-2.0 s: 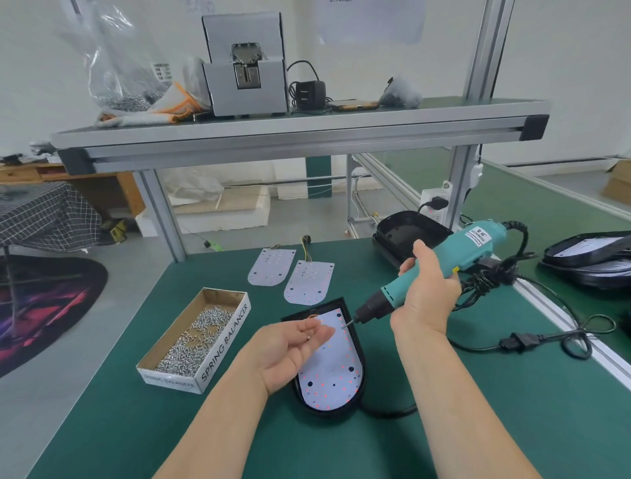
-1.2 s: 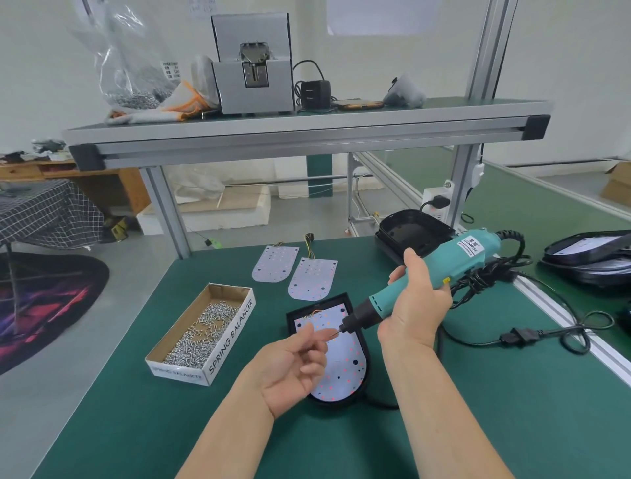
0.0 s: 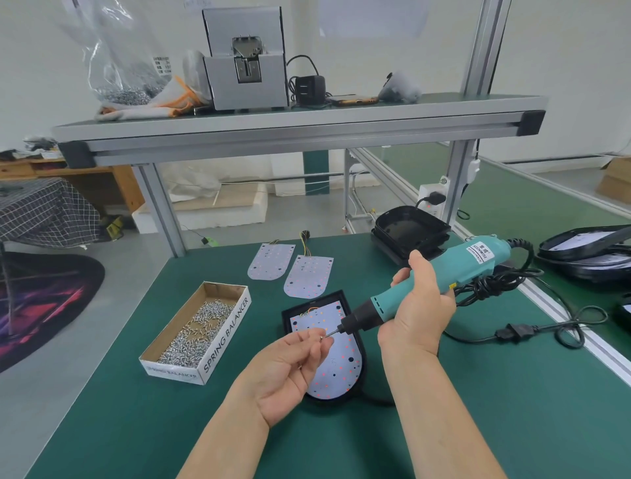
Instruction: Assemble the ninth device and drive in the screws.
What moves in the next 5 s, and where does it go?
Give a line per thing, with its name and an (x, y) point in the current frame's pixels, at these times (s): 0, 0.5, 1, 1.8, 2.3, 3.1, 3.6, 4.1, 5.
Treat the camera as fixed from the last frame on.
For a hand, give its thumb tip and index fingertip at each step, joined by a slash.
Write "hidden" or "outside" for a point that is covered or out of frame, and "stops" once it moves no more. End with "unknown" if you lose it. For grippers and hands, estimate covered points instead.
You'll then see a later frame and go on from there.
teal electric screwdriver: (432, 278) (432, 281) (430, 286) (431, 295) (431, 290) (407, 274) (394, 278) (387, 275) (388, 279)
small metal screw: (324, 337) (326, 341) (334, 345) (338, 346) (331, 344) (355, 362) (351, 369) stops
left hand: (321, 346)/(326, 341) (326, 350)/(328, 341) (328, 351)/(330, 344) (329, 353)/(338, 334) (331, 358)/(324, 338) (333, 349)/(319, 346) (331, 350)/(324, 345) (330, 350)/(324, 347) (330, 350)/(317, 349)
right hand: (410, 252)/(420, 263) (411, 256)/(422, 265) (408, 265)/(421, 279) (412, 270)/(420, 284) (411, 265)/(419, 276) (375, 264)/(382, 275) (365, 270)/(373, 282) (358, 268)/(367, 281) (356, 268)/(364, 280)

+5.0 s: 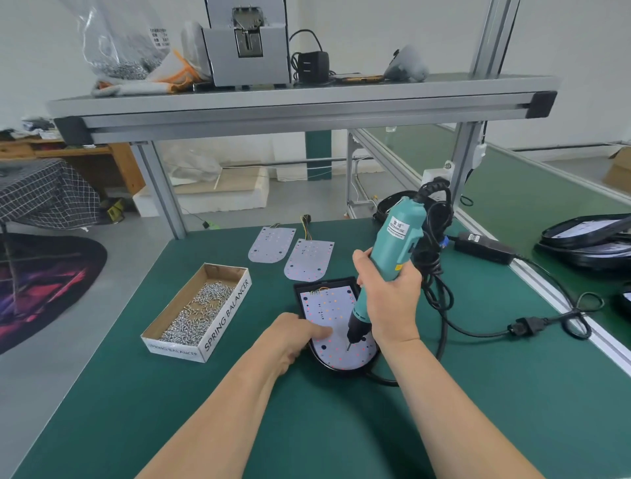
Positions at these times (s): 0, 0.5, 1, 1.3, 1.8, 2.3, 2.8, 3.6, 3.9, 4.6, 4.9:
teal electric screwdriver: (388, 262) (414, 235) (414, 231) (413, 233) (421, 230) (418, 232) (417, 233) (420, 235) (415, 228) (361, 218) (346, 220)
small metal screw: hidden hidden hidden (327, 312) (329, 307) (328, 306) (329, 302) (327, 296) (326, 291) (319, 297) (315, 300)
left hand: (329, 332)/(316, 330) (271, 330)/(282, 314) (300, 299)/(314, 315) (311, 323)/(326, 319) (324, 315)/(330, 309) (325, 316)/(329, 309) (328, 311)/(328, 304) (225, 279)/(232, 276) (254, 284)/(249, 282) (332, 322)/(335, 314) (331, 323)/(331, 312)
right hand: (357, 250)/(364, 263) (386, 221)/(394, 229) (392, 214)/(398, 224) (390, 212)/(398, 224) (395, 210)/(404, 223) (394, 215)/(401, 226) (393, 216)/(403, 228) (401, 217)/(410, 226) (396, 212)/(405, 223) (343, 214)/(351, 225) (327, 218)/(337, 230)

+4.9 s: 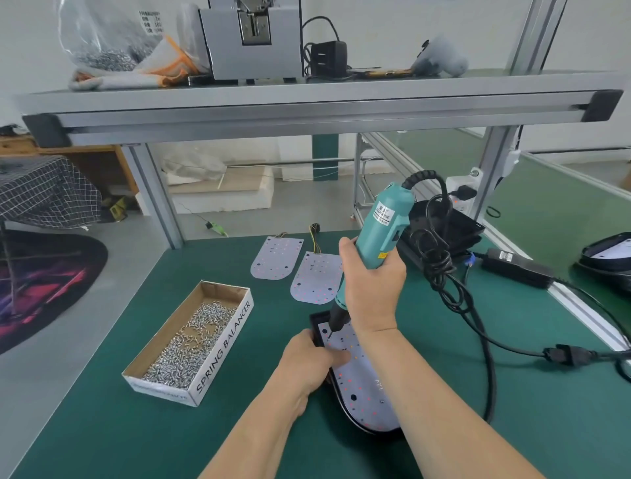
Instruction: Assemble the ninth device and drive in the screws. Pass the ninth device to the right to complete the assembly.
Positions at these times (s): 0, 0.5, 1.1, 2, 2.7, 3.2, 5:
teal electric screwdriver: (373, 249) (357, 248) (426, 207) (548, 339) (561, 351) stops
black lamp housing with white LED board and cable: (359, 371) (359, 371) (363, 367) (343, 362) (340, 363) (360, 367) hidden
left hand: (345, 358)/(344, 344) (345, 358)/(339, 344) (343, 358)/(339, 343) (321, 345)/(320, 336) (319, 344)/(320, 334) (339, 342)/(342, 329) unknown
right hand: (344, 238)/(356, 253) (330, 243)/(348, 260) (384, 192)/(391, 208) (518, 323)/(570, 321) (494, 332)/(490, 319) (387, 308)/(371, 334) unknown

